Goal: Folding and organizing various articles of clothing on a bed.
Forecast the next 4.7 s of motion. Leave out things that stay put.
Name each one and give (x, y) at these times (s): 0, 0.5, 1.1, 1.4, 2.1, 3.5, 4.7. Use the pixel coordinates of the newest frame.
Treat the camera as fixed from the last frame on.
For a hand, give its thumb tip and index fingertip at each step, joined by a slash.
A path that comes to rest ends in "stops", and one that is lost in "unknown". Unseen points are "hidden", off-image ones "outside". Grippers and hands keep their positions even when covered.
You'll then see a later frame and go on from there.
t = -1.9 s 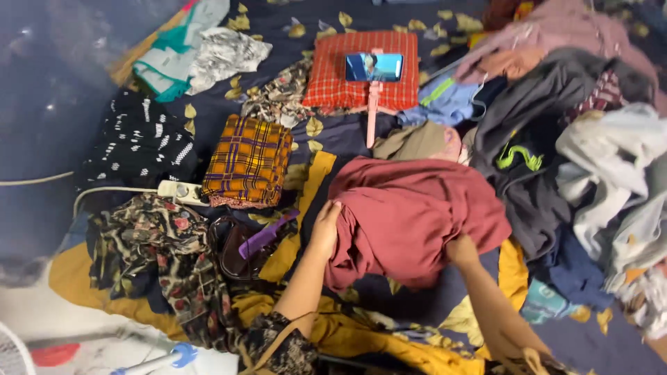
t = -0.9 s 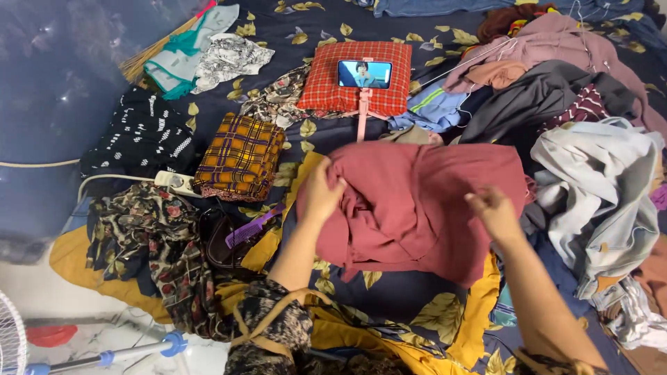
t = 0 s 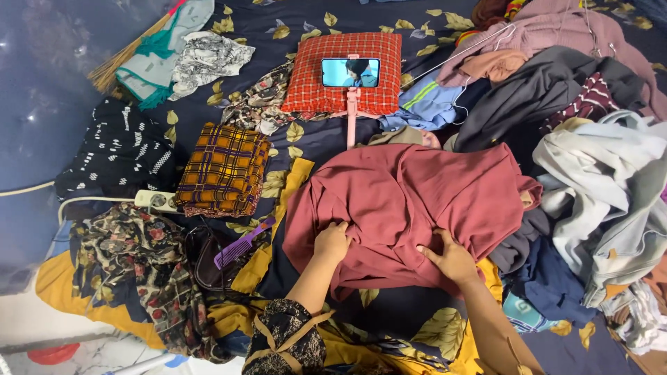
maroon garment with tan ruffled parts: (406, 214) (402, 221) (400, 228) (394, 233) (391, 232) (390, 237) (387, 227)
left hand: (351, 237)/(346, 224) (343, 245)/(342, 237) (326, 225)/(324, 214) (257, 172)/(266, 164) (340, 241)/(347, 223) (346, 229)/(351, 219) (336, 223)/(336, 211)
right hand: (418, 248)/(436, 229) (405, 276)/(431, 243) (471, 253)/(473, 253) (584, 257)/(574, 253) (423, 239)/(426, 216) (437, 254)/(445, 256) (449, 186)/(448, 184)

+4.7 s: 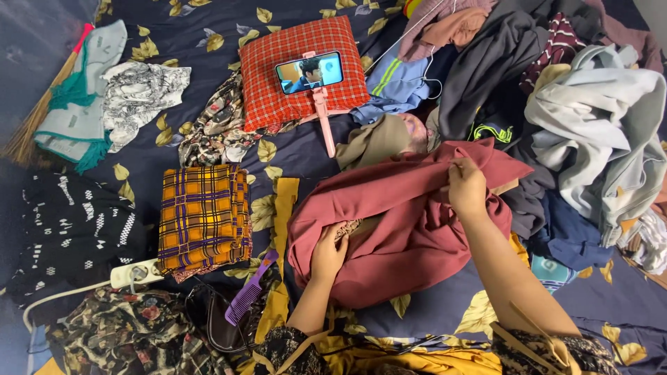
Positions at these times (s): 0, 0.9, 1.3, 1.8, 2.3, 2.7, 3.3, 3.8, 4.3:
maroon garment with tan ruffled parts: (401, 224) (401, 235) (386, 240) (411, 247) (417, 241) (396, 251) (388, 242) (401, 246) (401, 234)
left hand: (347, 234)/(344, 222) (322, 218)/(323, 217) (258, 218)/(259, 216) (340, 254)/(322, 218) (312, 233)/(320, 216) (308, 221)/(313, 203) (339, 231)/(337, 216) (334, 235)/(325, 218) (409, 228)/(409, 210)
right hand: (452, 166)/(449, 164) (383, 235)/(375, 217) (432, 197)/(433, 184) (509, 162)/(495, 170) (527, 187)/(515, 171) (420, 223)/(412, 213) (392, 234)/(392, 234) (455, 200)/(448, 200) (485, 202)/(485, 198)

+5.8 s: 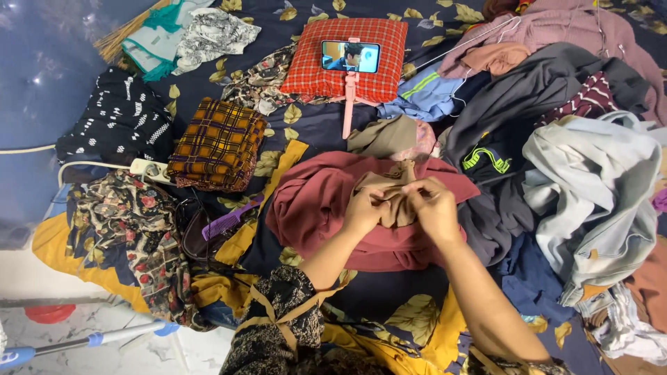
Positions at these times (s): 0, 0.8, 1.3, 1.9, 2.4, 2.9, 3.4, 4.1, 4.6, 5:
maroon garment with tan ruffled parts: (370, 210) (366, 209) (364, 210) (363, 211) (351, 216) (327, 207) (365, 211) (370, 208) (373, 210) (369, 202)
left hand: (389, 203)/(380, 195) (378, 231)/(382, 221) (373, 225)/(371, 208) (366, 232)/(364, 218) (359, 223)/(359, 232) (292, 160)/(298, 160) (322, 201)/(328, 166) (316, 203)/(312, 167) (315, 206)/(317, 180) (332, 189)/(335, 177)
right hand: (407, 190)/(407, 189) (410, 222)/(425, 211) (416, 236)/(417, 224) (368, 208)/(364, 201) (396, 184)/(391, 180) (422, 161)/(422, 148) (392, 198)/(395, 191) (341, 204)/(338, 187) (341, 210)/(344, 191) (339, 199)/(339, 172)

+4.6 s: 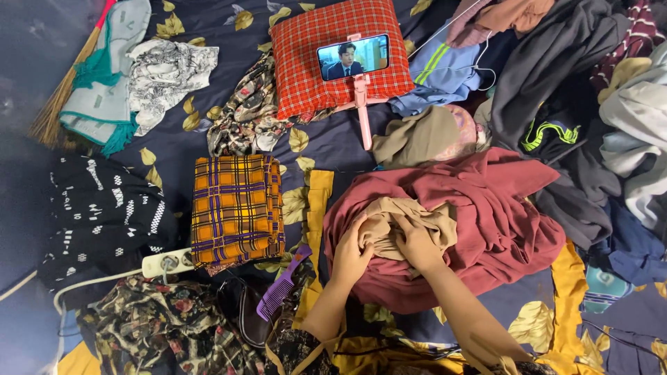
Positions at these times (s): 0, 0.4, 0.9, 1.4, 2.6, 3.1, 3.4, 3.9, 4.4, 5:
maroon garment with tan ruffled parts: (438, 226) (441, 224) (433, 224) (435, 223) (452, 240) (441, 235) (440, 237) (441, 242) (443, 242) (433, 238)
left hand: (371, 243)/(363, 214) (392, 223)/(392, 208) (384, 225)/(392, 208) (381, 222)/(388, 193) (433, 215)/(445, 199) (406, 233)/(404, 197) (388, 245)/(393, 202) (399, 266)/(421, 203) (382, 229)/(343, 147) (344, 207)/(318, 167)
right hand: (397, 235)/(392, 213) (399, 228)/(392, 199) (407, 234)/(416, 199) (405, 238)/(417, 198) (423, 219)/(421, 199) (432, 231)/(433, 232) (432, 229)/(440, 235) (435, 234)/(442, 221) (436, 241)/(434, 223) (429, 248)/(433, 224)

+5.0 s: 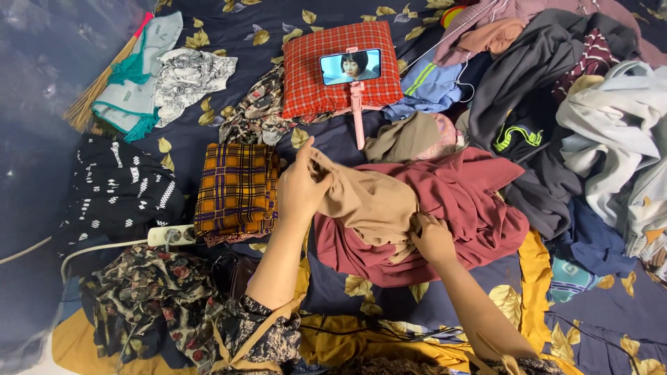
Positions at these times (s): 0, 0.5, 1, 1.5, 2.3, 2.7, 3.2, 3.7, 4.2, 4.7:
maroon garment with tan ruffled parts: (412, 216) (413, 214) (410, 216) (408, 214) (394, 217) (400, 220) (406, 214) (401, 220) (402, 214) (402, 214)
left hand: (332, 176)/(311, 139) (369, 218)/(374, 185) (349, 235)/(347, 190) (378, 245)/(374, 234) (255, 202)/(274, 191) (250, 202)/(264, 188) (357, 203)/(345, 191) (440, 203)/(436, 189) (435, 212)/(438, 204) (437, 221)/(437, 217)
right hand: (412, 233)/(417, 211) (398, 218)/(399, 199) (433, 244)/(440, 223) (430, 254)/(435, 225) (413, 242)/(407, 224) (475, 189)/(473, 170) (482, 224)/(481, 194) (447, 201)/(444, 191) (459, 202)/(457, 173) (459, 205)/(464, 192)

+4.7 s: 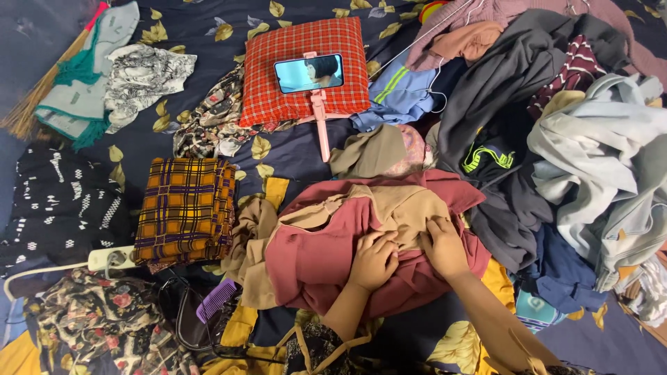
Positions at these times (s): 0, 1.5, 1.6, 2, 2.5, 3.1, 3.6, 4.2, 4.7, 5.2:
maroon garment with tan ruffled parts: (360, 243) (365, 248) (366, 248) (363, 249) (362, 247) (363, 252) (358, 256) (365, 281) (365, 268) (374, 264)
left hand: (395, 253)/(395, 248) (330, 208)/(332, 203) (335, 212)/(330, 203) (410, 254)/(408, 246) (382, 236)/(384, 226) (411, 228)/(405, 227) (398, 236)/(392, 229) (390, 234)/(397, 211) (371, 239)/(382, 221) (362, 238)/(358, 193)
right hand: (421, 234)/(427, 221) (407, 251)/(410, 224) (409, 252)/(411, 225) (416, 247)/(421, 229) (417, 251)/(425, 226) (420, 247)/(428, 223) (414, 230)/(414, 213) (420, 243)/(420, 236) (411, 242)/(405, 232) (417, 249)/(414, 239)

